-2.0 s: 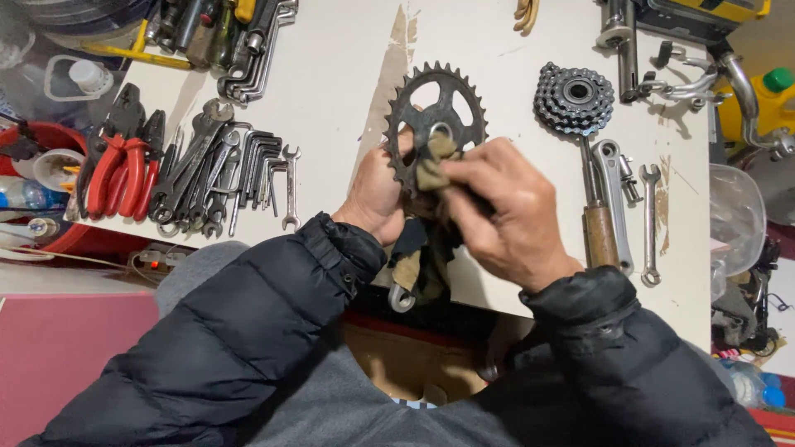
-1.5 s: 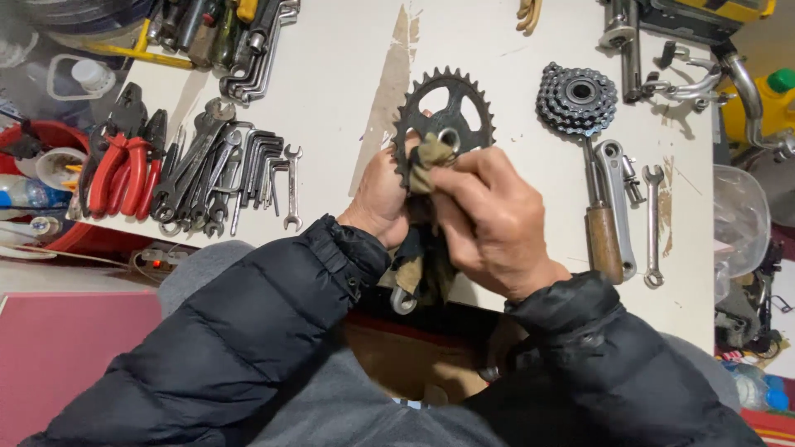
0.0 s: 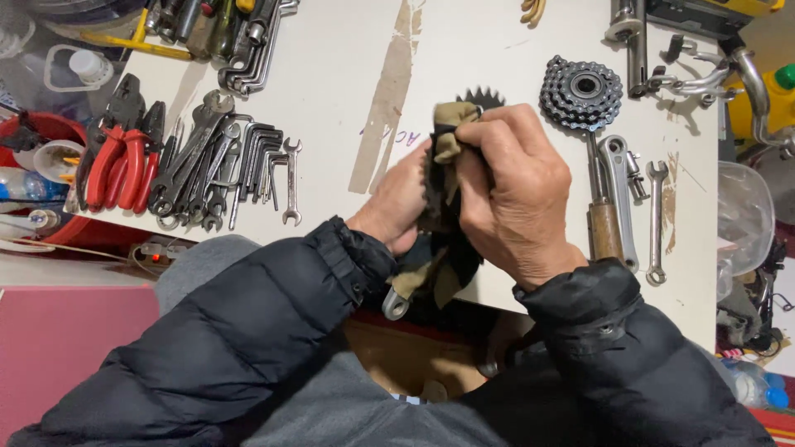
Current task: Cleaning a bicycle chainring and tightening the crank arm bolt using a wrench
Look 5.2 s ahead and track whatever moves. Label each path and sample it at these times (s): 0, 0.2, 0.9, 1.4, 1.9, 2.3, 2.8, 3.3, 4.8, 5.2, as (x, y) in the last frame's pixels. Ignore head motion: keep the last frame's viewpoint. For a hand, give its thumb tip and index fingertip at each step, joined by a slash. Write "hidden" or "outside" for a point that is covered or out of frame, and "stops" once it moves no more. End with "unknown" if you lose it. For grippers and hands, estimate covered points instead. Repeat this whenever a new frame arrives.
bicycle chainring with silver crank arm: (452, 168) (453, 170) (455, 160) (453, 155) (447, 145) (444, 139) (452, 143) (455, 144) (430, 123) (419, 106)
khaki and black camouflage rag: (448, 199) (451, 201) (455, 204) (462, 213) (476, 210) (488, 195) (483, 198) (487, 192) (420, 223) (564, 168)
left hand: (434, 137)/(452, 141) (435, 140)/(451, 147) (439, 138)/(453, 145) (428, 133)/(449, 146) (418, 116)/(436, 129) (411, 116)/(437, 121) (432, 127)/(450, 128) (425, 126)/(451, 134) (391, 108)/(420, 115) (394, 95)/(410, 85)
right hand: (464, 143)/(454, 138) (465, 158)/(458, 154) (472, 158)/(468, 151) (495, 157)/(491, 152) (524, 134)/(520, 126) (537, 125)/(532, 115) (510, 134)/(509, 115) (496, 133)/(515, 104) (418, 198)/(422, 187) (608, 93)/(623, 76)

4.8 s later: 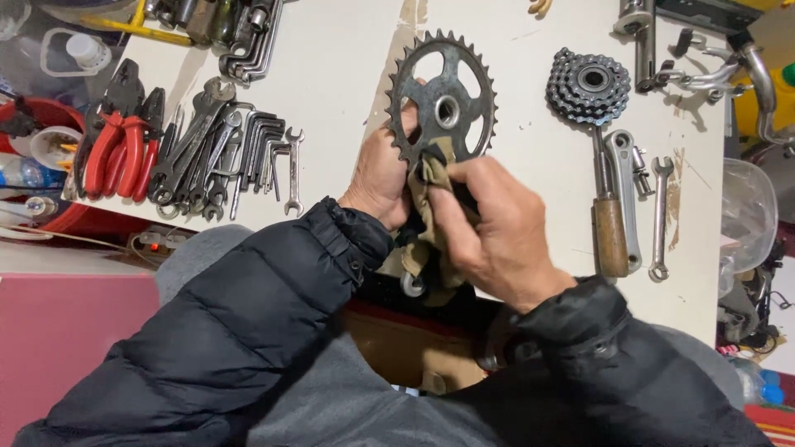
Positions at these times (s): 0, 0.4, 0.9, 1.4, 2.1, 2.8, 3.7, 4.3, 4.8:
bicycle chainring with silver crank arm: (443, 118) (435, 101) (420, 108) (441, 126) (450, 140) (460, 135) (468, 159) stops
khaki and black camouflage rag: (434, 217) (580, 167) (478, 212) (542, 143) (482, 161) (509, 171) (476, 156) (489, 149) (487, 147)
left hand: (406, 101)/(433, 110) (410, 88)/(426, 79) (391, 96)/(423, 97) (413, 109)/(450, 108) (433, 120)/(447, 138) (436, 123)/(455, 130) (448, 124)/(477, 138) (471, 126)/(485, 140) (465, 126)/(478, 131)
right hand: (433, 192)/(437, 182) (629, 93)/(645, 75) (482, 256)/(478, 206) (567, 158)/(564, 137) (473, 188)/(475, 151) (519, 168)/(510, 138) (488, 156)/(467, 118) (489, 139)/(483, 108) (509, 153)/(478, 115)

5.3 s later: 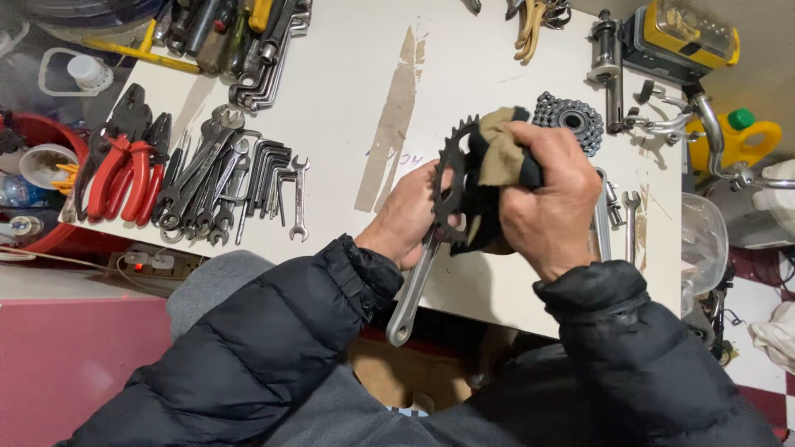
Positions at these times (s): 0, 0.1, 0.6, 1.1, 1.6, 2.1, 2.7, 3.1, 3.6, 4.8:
bicycle chainring with silver crank arm: (461, 186) (458, 179) (454, 164) (454, 159) (448, 158) (449, 163) (449, 163) (474, 167) (489, 167) (502, 162)
khaki and black camouflage rag: (499, 171) (502, 177) (493, 209) (487, 211) (487, 198) (499, 180) (512, 190) (545, 165) (553, 174) (543, 174)
left hand: (455, 172)/(463, 181) (446, 157)/(456, 169) (429, 150)/(442, 162) (428, 151)/(441, 154) (419, 146)/(436, 153) (423, 149)/(438, 154) (429, 137)/(445, 151) (475, 177)/(463, 132) (493, 197)/(457, 149) (484, 193)/(473, 227)
right hand: (514, 162)/(500, 129) (509, 167)/(499, 141) (485, 216)/(484, 200) (481, 217)/(475, 173) (482, 211)/(473, 179) (499, 185)/(497, 171) (515, 196)/(520, 154) (549, 157)/(519, 131) (536, 173)/(568, 140) (551, 173)/(572, 137)

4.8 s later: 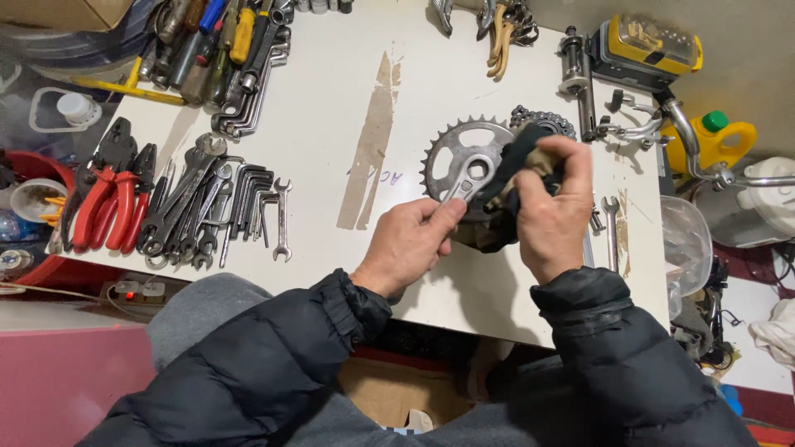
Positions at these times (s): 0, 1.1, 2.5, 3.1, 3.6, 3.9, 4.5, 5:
bicycle chainring with silver crank arm: (475, 171) (488, 201) (501, 234) (504, 234) (499, 252) (498, 251) (491, 228) (447, 222)
khaki and black camouflage rag: (514, 181) (518, 175) (523, 184) (545, 197) (524, 216) (519, 210) (532, 213) (496, 223)
left hand: (459, 203)/(452, 237) (469, 224)/(446, 246) (477, 251)/(451, 262) (471, 249)/(454, 257) (471, 264)/(441, 266) (471, 260)/(438, 256) (468, 229)/(427, 200) (350, 121)/(366, 126)
right hand: (522, 180)/(537, 144) (506, 176)/(527, 128) (516, 163)/(523, 143) (550, 197)/(559, 158) (511, 210)/(514, 179) (509, 203)/(518, 169) (530, 198)/(549, 160) (493, 210)/(509, 174)

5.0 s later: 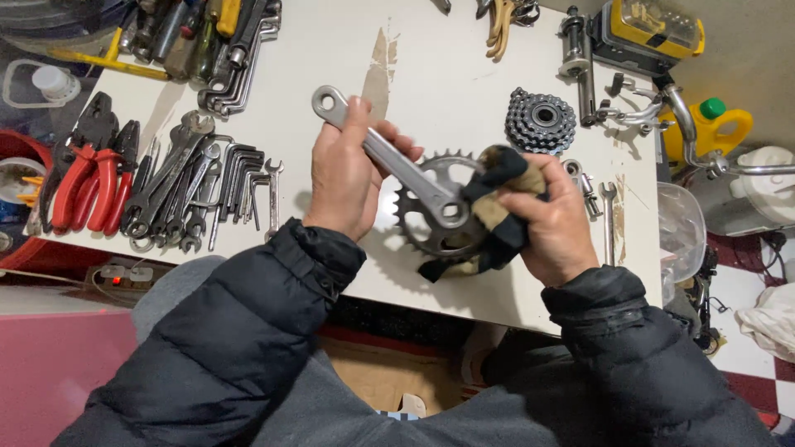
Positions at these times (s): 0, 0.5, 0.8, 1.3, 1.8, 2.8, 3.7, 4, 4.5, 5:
bicycle chainring with silver crank arm: (447, 207) (403, 228) (406, 234) (409, 232) (404, 225) (395, 223) (409, 230) (404, 229) (401, 229) (408, 236)
khaki and black camouflage rag: (497, 209) (434, 209) (436, 199) (443, 193) (445, 204) (496, 179) (451, 200) (451, 183) (447, 192) (449, 193)
right hand: (495, 196)/(511, 159) (444, 214)/(430, 158) (441, 204)/(423, 163) (448, 203)/(445, 188) (456, 205)/(445, 174) (536, 185)/(534, 171) (464, 179)/(459, 163) (453, 182)/(440, 169) (454, 207)/(437, 176) (444, 201)/(443, 188)

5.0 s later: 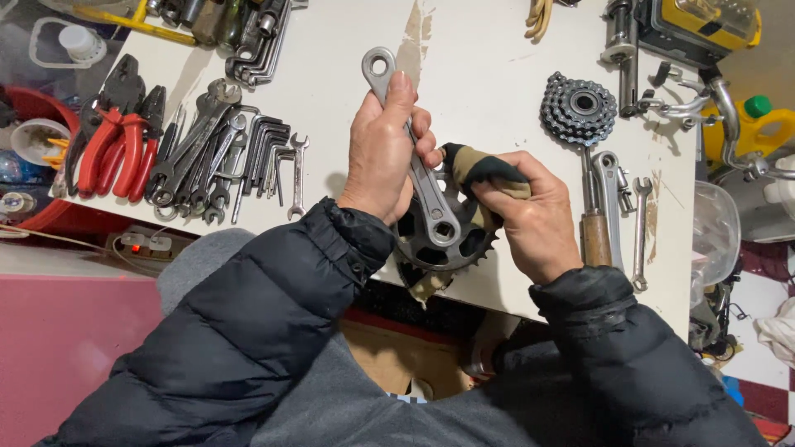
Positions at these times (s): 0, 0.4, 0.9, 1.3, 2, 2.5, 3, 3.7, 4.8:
bicycle chainring with silver crank arm: (441, 223) (427, 225) (432, 230) (429, 211) (423, 210) (420, 208) (421, 202) (425, 221) (412, 208)
khaki and black camouflage rag: (484, 183) (478, 200) (487, 185) (507, 210) (477, 223) (472, 217) (471, 218) (461, 210) (448, 230)
left hand: (398, 75)/(415, 95) (394, 64)/(412, 87) (409, 76)/(425, 99) (372, 54)/(396, 75) (363, 60)/(384, 82) (361, 61)/(382, 79) (352, 55)/(375, 69) (376, 74)/(393, 99) (355, 59)/(378, 76)
right hand: (479, 190)/(479, 177) (479, 210)/(474, 196) (483, 196)/(486, 178) (510, 215)/(505, 193) (492, 224)/(478, 206) (475, 217)/(466, 200) (479, 207)/(476, 189) (471, 199)/(460, 171) (458, 224)/(439, 205)

